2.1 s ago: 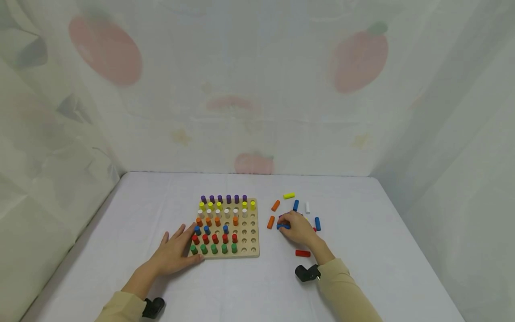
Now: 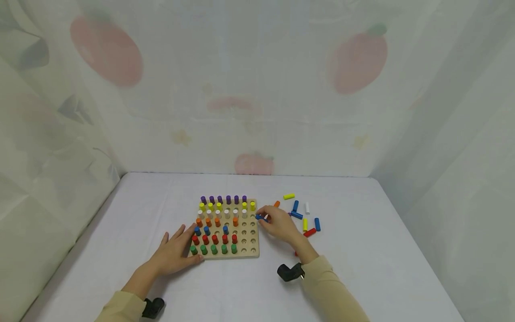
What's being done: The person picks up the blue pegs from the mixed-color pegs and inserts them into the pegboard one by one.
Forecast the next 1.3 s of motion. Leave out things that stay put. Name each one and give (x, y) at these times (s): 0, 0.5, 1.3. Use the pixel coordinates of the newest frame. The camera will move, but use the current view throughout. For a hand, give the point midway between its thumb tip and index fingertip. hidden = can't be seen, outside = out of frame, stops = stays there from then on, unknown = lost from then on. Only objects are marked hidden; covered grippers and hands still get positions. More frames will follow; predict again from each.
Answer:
blue peg: (261, 216) (252, 215) (240, 215)
right hand: (251, 219) (243, 217) (231, 218)

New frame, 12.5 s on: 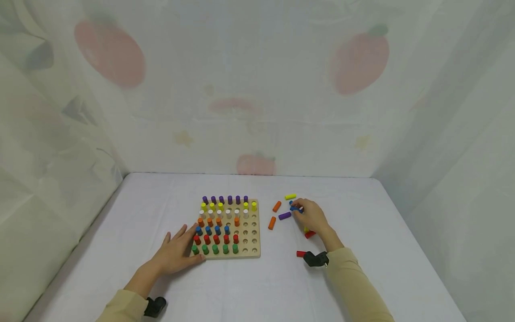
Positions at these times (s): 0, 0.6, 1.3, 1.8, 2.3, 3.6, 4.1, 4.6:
blue peg: (296, 208) (291, 206) (278, 207) (269, 209) (261, 212) (241, 225) stops
right hand: (287, 210) (282, 208) (271, 209) (262, 211) (253, 214) (234, 227) stops

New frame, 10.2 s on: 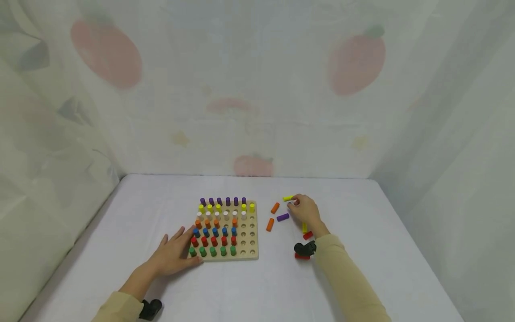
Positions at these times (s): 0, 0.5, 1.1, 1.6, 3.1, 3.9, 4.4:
blue peg: (291, 205) (292, 204) (292, 205) (292, 202) (265, 211) (249, 224) (247, 225)
right hand: (285, 203) (285, 206) (285, 207) (285, 203) (258, 213) (242, 226) (239, 226)

